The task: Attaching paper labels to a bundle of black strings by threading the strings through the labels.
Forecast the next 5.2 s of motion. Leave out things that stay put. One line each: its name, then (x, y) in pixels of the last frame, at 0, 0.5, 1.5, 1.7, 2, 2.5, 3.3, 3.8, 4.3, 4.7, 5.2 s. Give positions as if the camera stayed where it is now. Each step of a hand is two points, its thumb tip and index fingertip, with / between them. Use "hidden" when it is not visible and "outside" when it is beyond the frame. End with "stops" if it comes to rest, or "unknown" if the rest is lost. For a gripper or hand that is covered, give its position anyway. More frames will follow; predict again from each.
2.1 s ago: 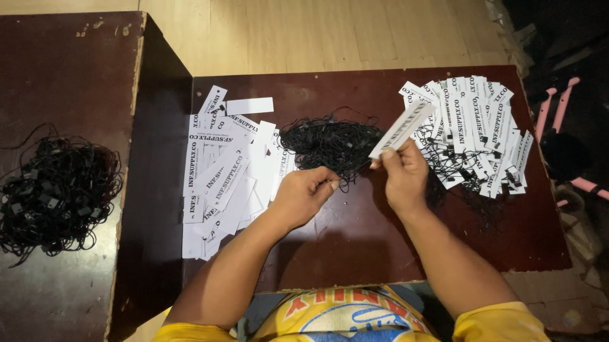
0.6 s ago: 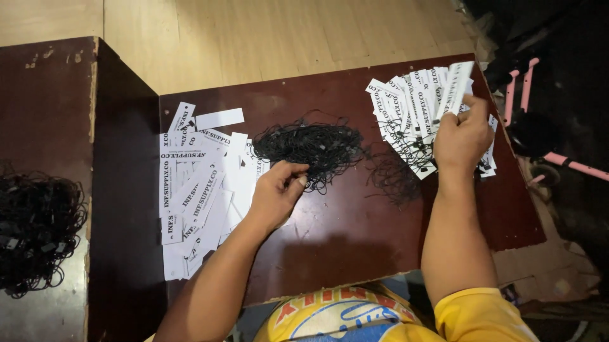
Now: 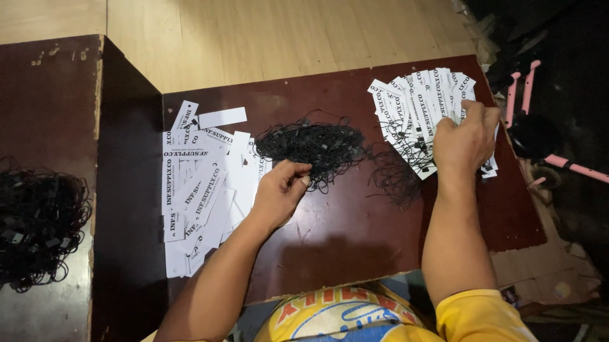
left hand: (306, 180)/(310, 169) (310, 184)/(316, 176) stops
right hand: (452, 123)/(463, 107) (370, 149)/(367, 147) (331, 175)/(337, 178) (330, 173)/(336, 176) (330, 173)/(336, 177) (332, 180)/(338, 181) (327, 177)/(332, 176) (326, 176)/(331, 176) (327, 175)/(331, 176) (326, 176)/(331, 176) (325, 169)/(334, 176)

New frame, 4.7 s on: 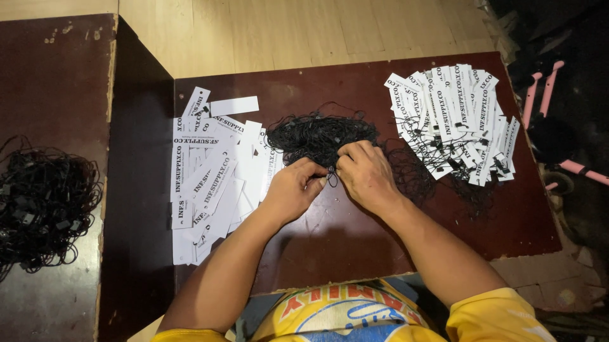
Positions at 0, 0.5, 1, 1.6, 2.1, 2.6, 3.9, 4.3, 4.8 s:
black string with plastic clasp: hidden hidden hidden hidden hidden hidden (337, 177) (349, 166) (331, 175)
right hand: (337, 170)/(342, 170) (337, 163)/(345, 171) (340, 163)/(342, 170) (341, 161)/(338, 164) (340, 166)/(340, 162) (344, 164)/(341, 161) (343, 169)/(340, 170) (368, 153)/(368, 152) (346, 170)/(342, 173)

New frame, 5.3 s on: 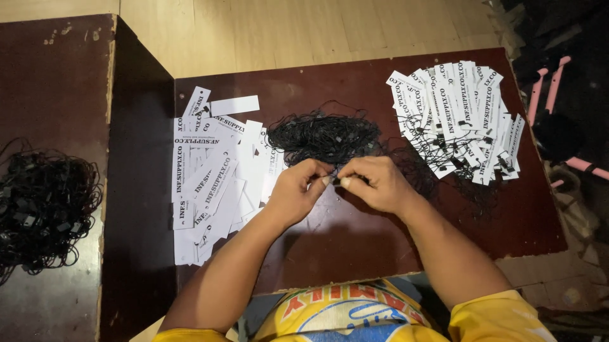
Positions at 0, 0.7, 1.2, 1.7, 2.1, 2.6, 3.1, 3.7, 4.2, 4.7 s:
black string with plastic clasp: (336, 184) (334, 186) (345, 173) (349, 171) (341, 173) (331, 195) (332, 199) (331, 201) stops
left hand: (327, 178)/(325, 175) (328, 180)/(327, 177) (325, 178)/(323, 174) (321, 174)/(320, 171) (315, 170)/(315, 166) (321, 177)/(323, 173) (327, 182)/(327, 173) (327, 183)/(330, 174) (328, 180)/(328, 173) (275, 146)/(266, 139)
right hand: (344, 177)/(340, 180) (336, 179)/(331, 173) (360, 169)/(358, 165) (372, 162)/(372, 157) (363, 175)/(361, 168) (336, 181)/(333, 173) (328, 188)/(328, 186) (329, 185)/(333, 189) stops

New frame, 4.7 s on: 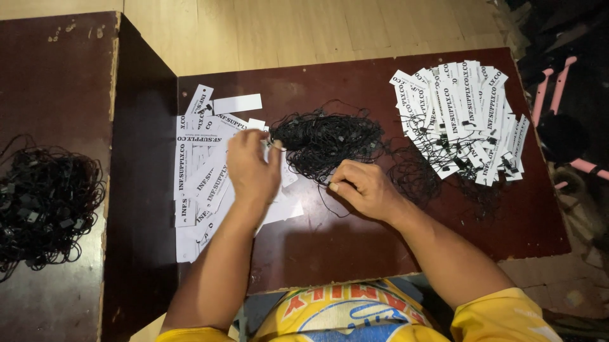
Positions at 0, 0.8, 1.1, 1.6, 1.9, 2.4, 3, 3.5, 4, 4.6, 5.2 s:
white printed paper label: (219, 182) hidden hidden hidden hidden hidden hidden hidden hidden hidden (245, 157)
left hand: (277, 144)/(269, 138) (238, 148)/(219, 130) (234, 146)/(219, 144) (234, 146)/(220, 145) (235, 138)/(216, 135) (234, 151)/(220, 150) (215, 134)/(204, 140) (222, 139)/(209, 142) (229, 151)/(221, 151) (220, 139)/(219, 147) (248, 137)/(250, 133)

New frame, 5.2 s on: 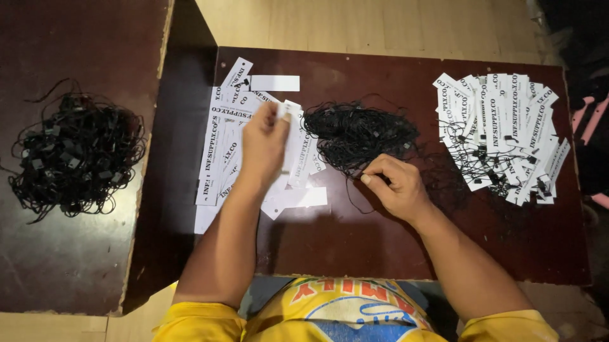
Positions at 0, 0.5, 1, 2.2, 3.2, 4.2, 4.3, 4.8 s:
black string with plastic clasp: (356, 195) (355, 194) (360, 194) (366, 195) (369, 195) (369, 188) stops
white printed paper label: (284, 138) (318, 153) (350, 173) (353, 167) (357, 194) (352, 176) (353, 179) (356, 181)
left hand: (285, 118)/(287, 115) (325, 142)/(323, 131) (352, 168)/(355, 156) (353, 161)/(348, 155) (361, 174)/(359, 183) (356, 167)/(371, 148) (358, 172)/(373, 152) (364, 177)/(375, 153)
right hand: (364, 172)/(365, 178) (365, 171)/(366, 178) (368, 172)/(369, 177) (376, 165)/(376, 166) (375, 166)/(377, 171) (380, 162)/(381, 165) stops

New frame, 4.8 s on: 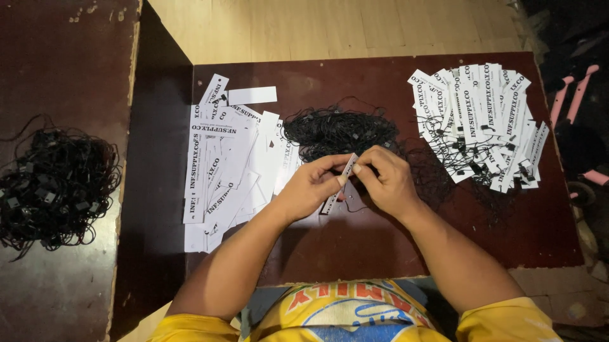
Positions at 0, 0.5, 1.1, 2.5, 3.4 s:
white printed paper label: (338, 184) (338, 189) (331, 198) (333, 203) (333, 179)
left hand: (345, 180)/(354, 156) (342, 173)/(354, 161) (342, 173)/(345, 175) (342, 171)/(342, 176) (334, 163)/(336, 168)
right hand: (356, 162)/(358, 169) (353, 163)/(357, 173) (345, 175)/(351, 182) (346, 182)/(346, 168) (345, 179)/(351, 182)

